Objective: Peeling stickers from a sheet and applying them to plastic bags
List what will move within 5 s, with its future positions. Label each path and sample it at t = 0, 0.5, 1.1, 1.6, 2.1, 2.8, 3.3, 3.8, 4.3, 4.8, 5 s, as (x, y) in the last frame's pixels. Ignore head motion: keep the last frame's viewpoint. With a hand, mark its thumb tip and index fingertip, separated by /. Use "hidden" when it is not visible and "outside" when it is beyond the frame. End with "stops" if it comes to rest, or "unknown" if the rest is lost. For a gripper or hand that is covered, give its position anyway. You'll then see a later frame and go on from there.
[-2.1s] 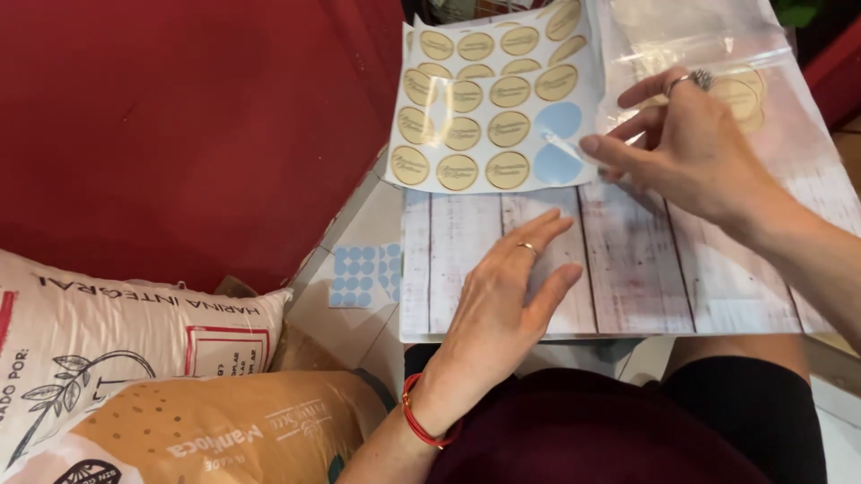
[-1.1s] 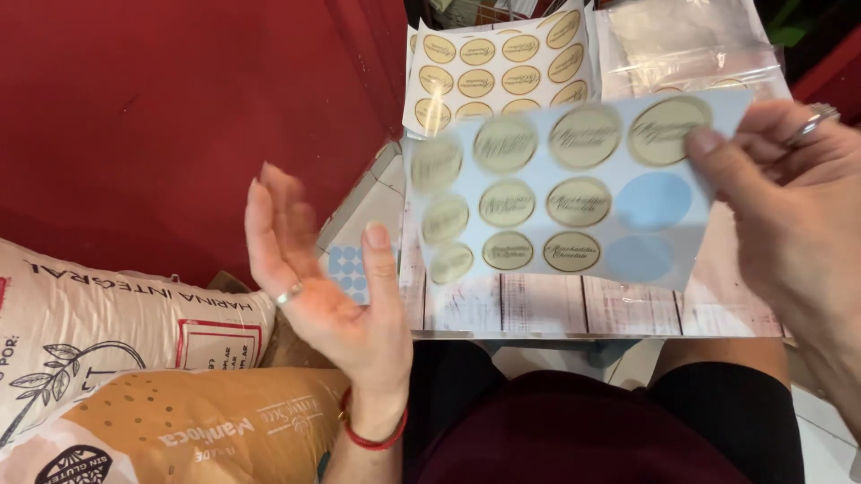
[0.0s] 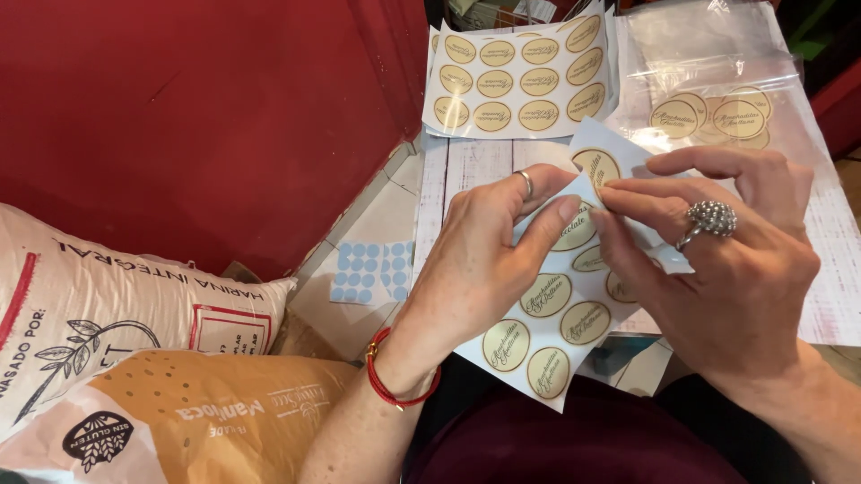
partly used sticker sheet: (565, 269) (554, 273) (556, 274) (555, 279) (550, 280) (486, 187) stops
round gold Frutilla sticker: (596, 171) (584, 182) (581, 181) (575, 188) (584, 189) (710, 199) (690, 228) (695, 271) (706, 232) (684, 240) (682, 242)
round gold Chocolate sticker: (623, 286) (608, 289) (593, 278) (598, 289) (588, 296) (510, 237) stops
left hand: (567, 210)/(567, 188) (565, 215)/(562, 194) (565, 221)/(577, 198) (561, 221)/(570, 202) (561, 229)/(578, 205) (515, 120)/(522, 103) (678, 242)/(698, 222) (677, 273)/(688, 255) (672, 351)/(692, 302) (668, 342)/(687, 297) (661, 342)/(687, 298)
right hand: (597, 216)/(604, 198) (602, 215)/(600, 204) (609, 225)/(603, 213) (611, 227)/(601, 210) (610, 234)/(611, 213) (756, 214)/(749, 208) (709, 277)/(713, 254) (738, 287)/(744, 271) (752, 235)/(748, 233) (718, 240)/(712, 238) (713, 241)/(711, 241)

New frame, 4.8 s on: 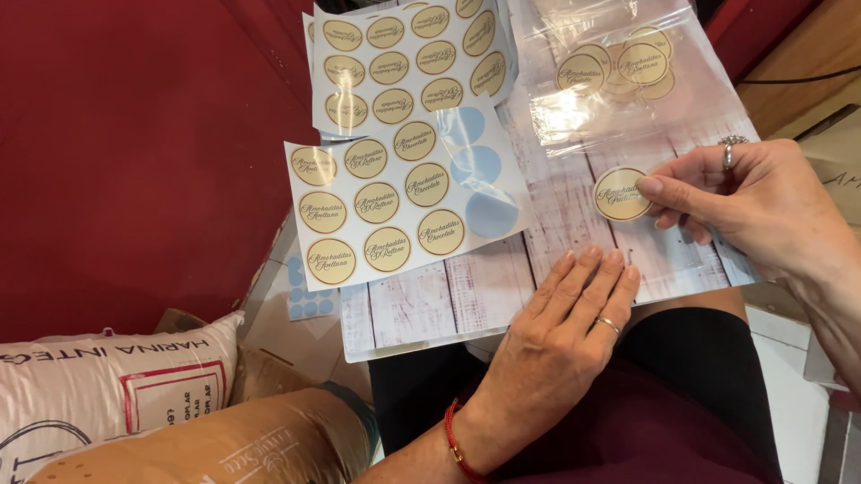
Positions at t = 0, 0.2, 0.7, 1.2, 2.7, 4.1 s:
round gold Frutilla sticker: (623, 194) (621, 195) (617, 203) (611, 206) (677, 255) (583, 54)
clear plastic bag: (612, 215) (612, 215) (612, 215) (612, 215) (666, 257) (586, 67)
left hand: (622, 316)/(631, 266) (615, 317)/(631, 267) (618, 319)/(632, 271) (633, 278)/(612, 222) (670, 313)/(668, 297) (590, 96)/(580, 98)
right hand: (653, 192)/(647, 190) (648, 195)/(646, 194) (637, 202)/(646, 207) (628, 216)/(643, 209) (695, 185)/(707, 151) (713, 216)/(709, 194)

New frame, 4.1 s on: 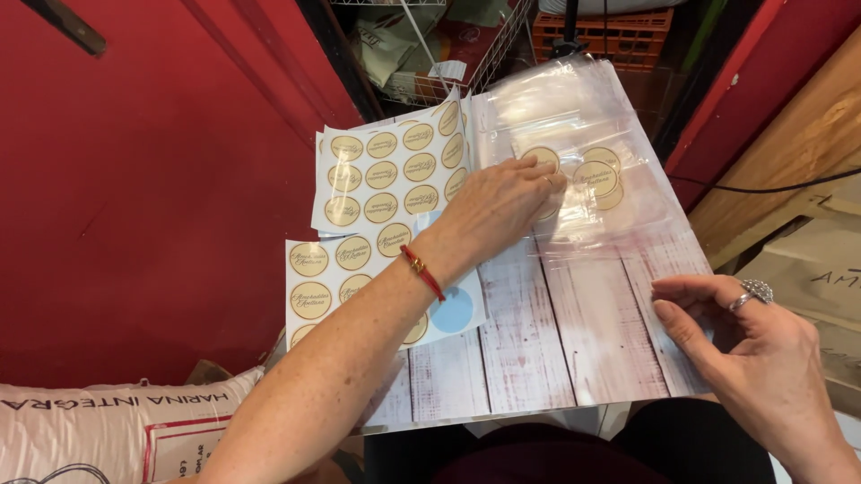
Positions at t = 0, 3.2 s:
left hand: (555, 196)/(547, 196) (569, 405)/(567, 346)

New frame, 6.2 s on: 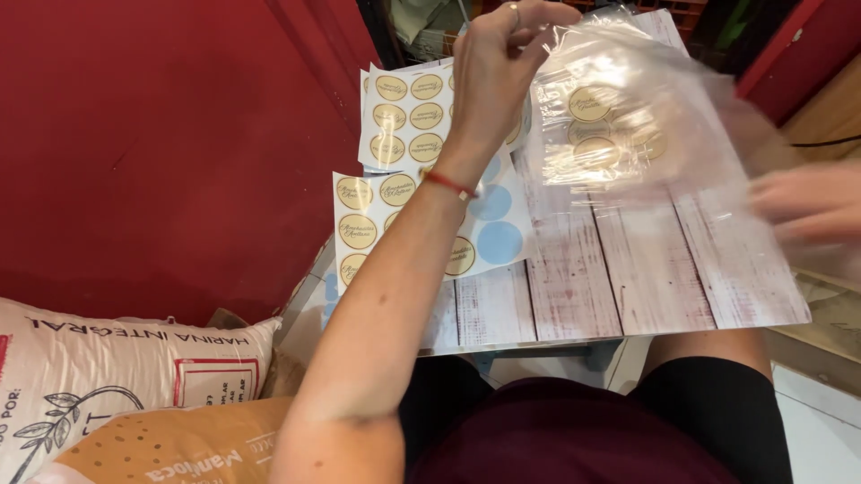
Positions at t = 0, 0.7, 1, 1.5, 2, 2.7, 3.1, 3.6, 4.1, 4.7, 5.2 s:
partly used sticker sheet: (424, 226) (424, 226) (424, 226) (424, 226) (430, 215) (460, 199) (483, 198) (470, 213) (498, 219) (509, 210) (509, 209)
round gold Chocolate sticker: (459, 255) (459, 255) (459, 255) (459, 255) (464, 248) (495, 265) (521, 259) (506, 262) hidden hidden hidden
clear plastic bag: (666, 114) (621, 233) (593, 246) (592, 226) stops
left hand: (555, 39)/(575, 21) (562, 196)/(576, 181) (621, 352)/(618, 267) (623, 364)/(613, 286) (384, 277)/(332, 243) (372, 292)/(372, 266) (485, 299)/(501, 283) (487, 303)/(490, 274) (492, 324)/(492, 293) (486, 323)/(487, 286) (486, 320)/(488, 290)
right hand: (742, 251)/(720, 249) (640, 299)/(644, 257) (624, 250)/(608, 184) (625, 250)/(622, 178) (530, 276)/(504, 225) (552, 252)/(560, 179) (567, 236)/(621, 134) (516, 300)/(499, 278) (524, 302)/(502, 282) (527, 302)/(515, 286) (519, 299)/(510, 284)

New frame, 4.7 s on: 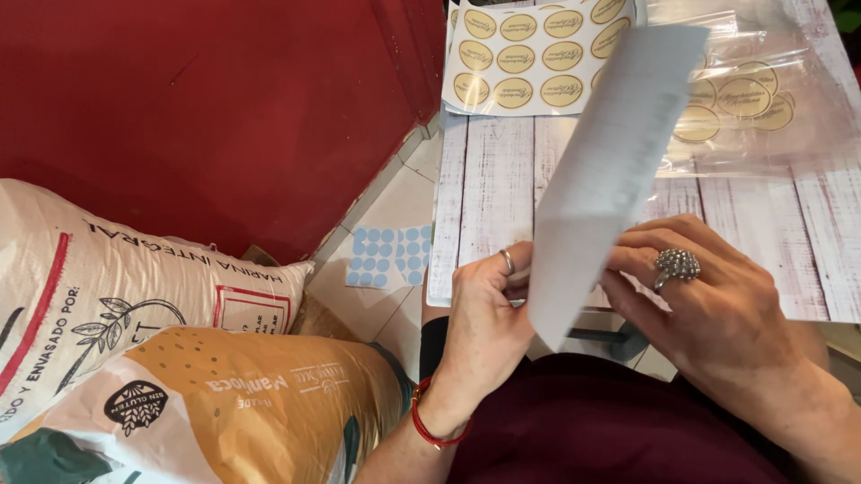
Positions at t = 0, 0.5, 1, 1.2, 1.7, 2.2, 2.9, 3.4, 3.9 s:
partly used sticker sheet: (608, 181) (606, 181) (597, 175) (597, 178) (593, 175) (594, 175) (588, 175) (585, 175) (588, 169)
left hand: (565, 294)/(571, 258) (564, 291)/(569, 262) (573, 273)/(571, 256) (569, 291)/(575, 262) (570, 287)/(574, 261) (576, 276)/(577, 259) stops
right hand: (609, 280)/(605, 260) (598, 277)/(597, 258) (592, 286)/(589, 253) (603, 275)/(595, 258) (601, 280)/(594, 251) (611, 272)/(604, 254) (603, 280)/(598, 251) (610, 263)/(601, 245) (615, 278)/(599, 249)

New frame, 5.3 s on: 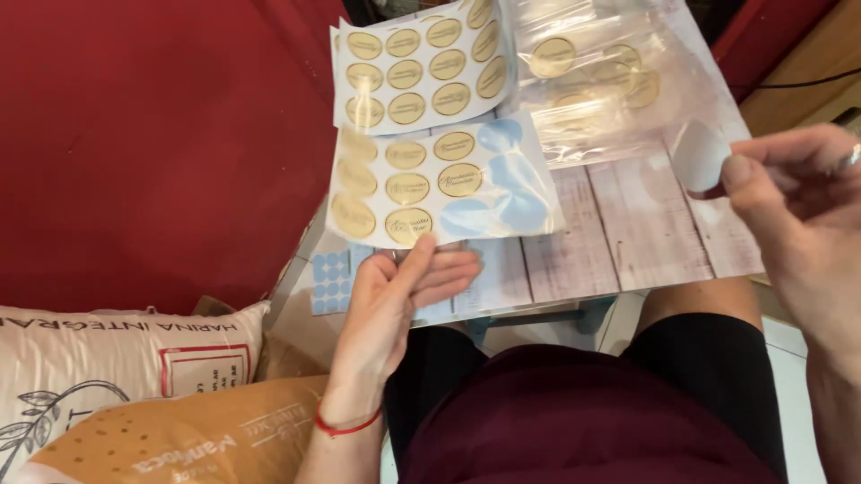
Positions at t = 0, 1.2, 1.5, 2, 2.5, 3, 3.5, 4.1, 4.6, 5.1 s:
partly used sticker sheet: (437, 181) (462, 186) stops
round gold Chocolate sticker: (700, 157) (731, 178) (668, 204) (658, 204) (666, 196) (666, 208) (660, 206) (652, 211) stops
left hand: (429, 242)/(465, 256) (663, 328)/(664, 266) (658, 315)/(684, 267) (648, 312)/(680, 264) (628, 247)/(606, 168) (636, 269)/(603, 166) (637, 273)/(603, 165) (645, 283)/(627, 168) (653, 283)/(625, 171) (655, 291)/(625, 179)
right hand: (728, 170)/(735, 155) (769, 184)/(775, 174) (705, 204)/(702, 196) (692, 200)/(689, 201) (703, 194)/(700, 193) (698, 206)/(696, 203) (688, 203)/(687, 201) (671, 211)/(679, 205) (688, 225)/(698, 176) (643, 303)/(652, 244)

